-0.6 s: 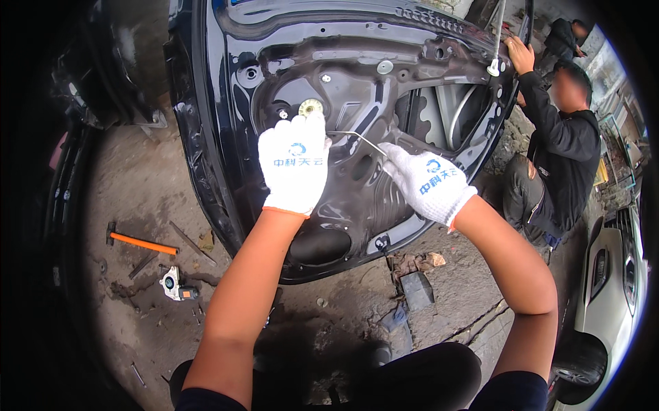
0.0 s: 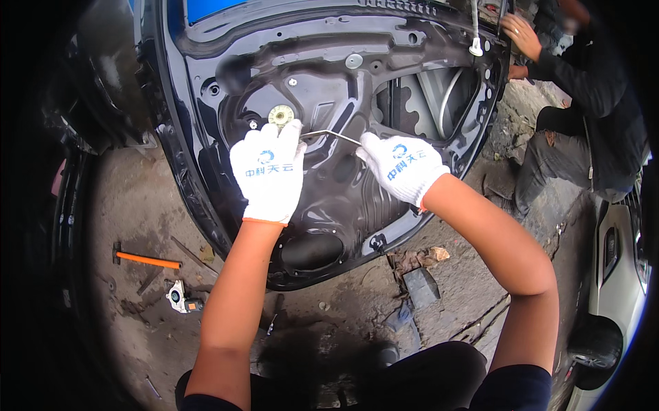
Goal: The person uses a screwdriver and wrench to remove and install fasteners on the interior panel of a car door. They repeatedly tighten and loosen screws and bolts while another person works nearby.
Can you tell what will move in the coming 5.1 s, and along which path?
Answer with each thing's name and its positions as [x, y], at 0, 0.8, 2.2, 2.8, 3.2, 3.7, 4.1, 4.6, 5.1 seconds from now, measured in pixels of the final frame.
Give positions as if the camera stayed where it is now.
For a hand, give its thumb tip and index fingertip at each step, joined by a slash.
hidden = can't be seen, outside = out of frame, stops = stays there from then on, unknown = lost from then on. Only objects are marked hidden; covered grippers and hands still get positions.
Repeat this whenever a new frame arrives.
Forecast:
metal forked trim pry tool: [355, 142] [356, 146] [323, 106] [318, 106] [316, 114] [321, 144] [290, 180] [288, 189] [283, 192]
left hand: [300, 146]/[294, 125] [300, 144]/[299, 136] [250, 114]/[174, 73] [250, 105]/[177, 58] [251, 109]/[180, 59] [246, 110]/[194, 61] [255, 115]/[209, 58] [255, 112]/[185, 49] [257, 116]/[183, 52]
right hand: [362, 154]/[373, 152] [367, 158]/[373, 158] [336, 120]/[317, 110] [322, 117]/[333, 114] [324, 129]/[337, 122] [320, 159]/[325, 172] [284, 176]/[286, 207] [273, 179]/[273, 207] [268, 177]/[263, 204]

